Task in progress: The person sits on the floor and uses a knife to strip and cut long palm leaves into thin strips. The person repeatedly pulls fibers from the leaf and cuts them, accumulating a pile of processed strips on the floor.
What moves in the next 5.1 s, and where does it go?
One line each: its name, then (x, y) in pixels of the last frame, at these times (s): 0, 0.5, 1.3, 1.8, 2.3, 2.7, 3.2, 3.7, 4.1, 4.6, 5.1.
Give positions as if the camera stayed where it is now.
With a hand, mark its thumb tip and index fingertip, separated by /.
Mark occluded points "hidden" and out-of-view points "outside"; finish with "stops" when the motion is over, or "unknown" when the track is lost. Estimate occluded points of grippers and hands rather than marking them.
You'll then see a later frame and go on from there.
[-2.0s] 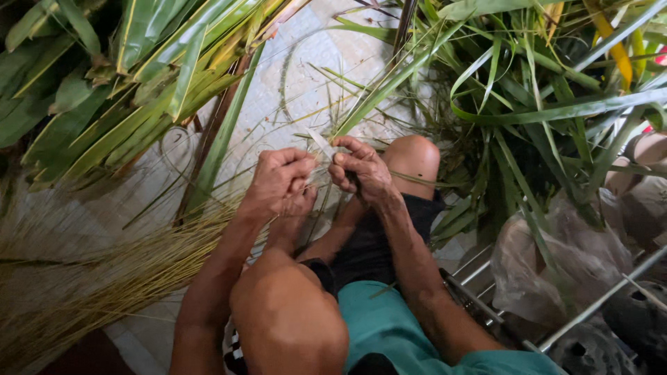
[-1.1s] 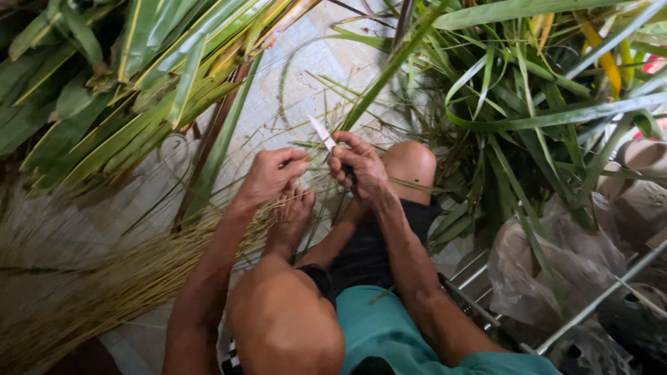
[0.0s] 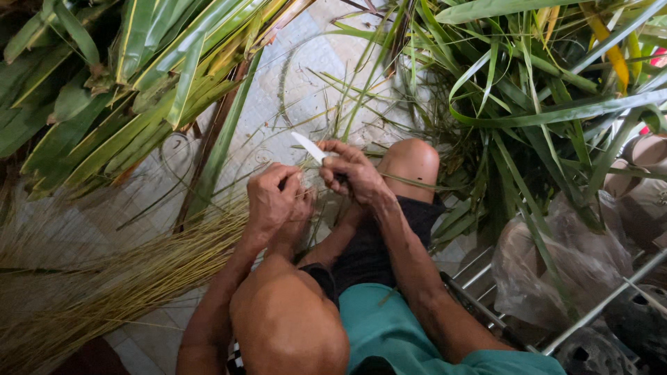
small knife: (322, 159) (352, 137) (327, 156) (337, 144) (353, 134) (468, 85) (464, 89) (374, 130) (325, 151) (354, 129) (422, 97)
palm leaflet with thin midrib: (319, 165) (329, 157) (322, 161) (320, 164) (326, 154) (307, 168) (279, 160) (300, 148) (316, 149) (318, 156) (298, 169)
long green leaf strip: (373, 71) (397, 70) (373, 58) (453, 105) (462, 79) (425, 109) (434, 100) stops
left hand: (298, 174)/(300, 173) (303, 183)/(306, 183) (294, 178)/(303, 175) (289, 184)/(299, 186) (292, 188)/(299, 191) (270, 194)/(278, 196) (250, 172)/(253, 168) (279, 153)/(279, 150) (296, 158)/(298, 155) (291, 172)/(294, 171) (260, 189)/(261, 186)
right hand: (325, 161)/(320, 146) (356, 135)/(353, 120) (329, 157)/(320, 138) (340, 144)/(339, 126) (360, 132)/(360, 114) (475, 77)/(482, 61) (464, 89)/(460, 104) (372, 134)/(372, 124) (327, 152)/(324, 131) (357, 139)/(354, 119) (425, 102)/(431, 79)

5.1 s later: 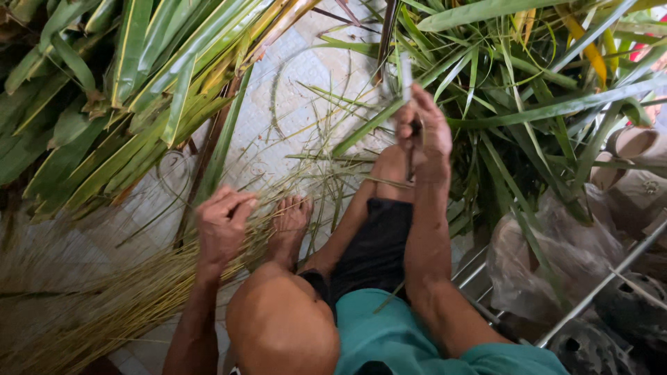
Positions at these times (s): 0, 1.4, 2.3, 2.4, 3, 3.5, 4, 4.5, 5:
small knife: (409, 102) (319, 161) (332, 160) (333, 160) (404, 116) (336, 160) (364, 138) (335, 161) (346, 165)
palm leaflet with thin midrib: (292, 177) (308, 158) (317, 159) (316, 161) (308, 167) (314, 163) (320, 169) (319, 163) (333, 157)
left hand: (255, 198)/(256, 195) (301, 177)/(299, 166) (298, 169)/(302, 169) (297, 169)/(301, 170) (282, 179)/(282, 180) (302, 192)/(294, 179) (303, 190)/(297, 185) (299, 174)/(300, 171) (323, 162)/(325, 162)
right hand: (412, 107)/(415, 84) (321, 161)/(316, 142) (336, 160)/(330, 138) (336, 160)/(329, 140) (404, 122)/(407, 97) (336, 162)/(331, 144) (368, 145)/(365, 124) (339, 163)/(334, 145) (351, 166)/(346, 150)

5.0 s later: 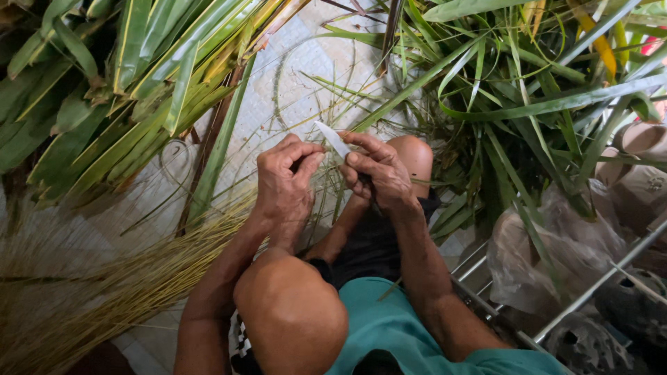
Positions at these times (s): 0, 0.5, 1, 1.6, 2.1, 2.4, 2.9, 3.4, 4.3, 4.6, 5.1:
small knife: (346, 155) (413, 110) (381, 125) (391, 118) (388, 120) (387, 123) (389, 120) (365, 138) (408, 111) (391, 132) (389, 123)
palm leaflet with thin midrib: (333, 147) (328, 158) (337, 138) (355, 136) (362, 126) (359, 130) (360, 129) (356, 131) (366, 133) (358, 127) (366, 125)
left hand: (323, 151)/(324, 151) (305, 163)/(306, 162) (315, 141)/(316, 142) (343, 147)/(341, 141) (362, 129)/(360, 129) (359, 130)/(356, 140) (351, 134)/(350, 140) (350, 133)/(351, 132) (346, 139)/(348, 144) (353, 128)/(355, 128) (350, 133)/(353, 130)
right hand: (352, 156)/(347, 140) (417, 119)/(421, 93) (362, 136)/(362, 126) (370, 120)/(368, 122) (368, 123)/(369, 133) (363, 128)/(368, 139) (366, 124)/(369, 141) (370, 140)/(367, 121) (407, 122)/(415, 99) (366, 134)/(365, 122) (392, 123)/(385, 118)

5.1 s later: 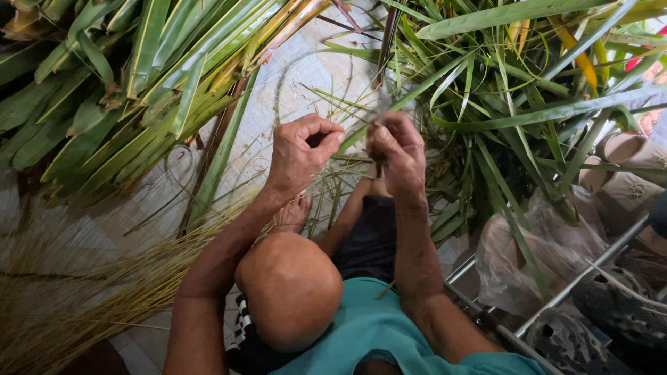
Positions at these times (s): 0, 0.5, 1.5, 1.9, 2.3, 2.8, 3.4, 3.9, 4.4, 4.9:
small knife: (379, 127) (380, 119) (399, 113) (588, 113) (363, 151) (355, 133) (365, 129) (350, 144) (345, 141) (392, 115)
palm leaflet with thin midrib: (357, 128) (360, 129) (360, 139) (293, 135) (262, 66) (312, 119) (343, 135) (335, 115) (337, 131) (347, 136)
left hand: (343, 135)/(344, 132) (344, 135)/(349, 132) (341, 152)/(341, 151) (256, 143)/(252, 143) (250, 65)/(250, 66) (264, 118)/(260, 117) (329, 149)/(325, 157) (320, 137)/(326, 138) (316, 147)/(322, 150) (309, 160)/(315, 160)
right hand: (381, 127)/(375, 122) (371, 128)/(370, 126) (379, 119)/(381, 129) (583, 111)/(562, 97) (350, 164)/(344, 149) (353, 125)/(340, 131) (363, 125)/(350, 116) (351, 143)/(345, 139) (349, 142)/(345, 121) (392, 111)/(395, 94)

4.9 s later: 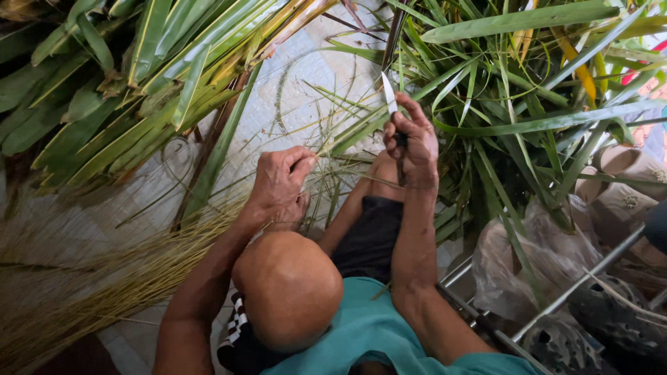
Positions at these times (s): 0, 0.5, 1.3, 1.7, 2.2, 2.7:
small knife: (395, 117) (371, 120) (323, 154) (437, 105) (316, 161) (345, 139)
palm leaflet with thin midrib: (349, 135) (335, 130) (326, 135) (307, 153) (312, 150) (320, 150)
left hand: (310, 158)/(317, 158) (306, 150)/(311, 150) (314, 148)/(315, 159) (287, 164)/(292, 165) (306, 160)/(308, 170) (297, 158)/(302, 162)
right hand: (396, 112)/(399, 96) (374, 123)/(372, 105) (325, 153)/(319, 134) (432, 107)/(437, 90) (323, 160)/(315, 141) (351, 140)/(345, 116)

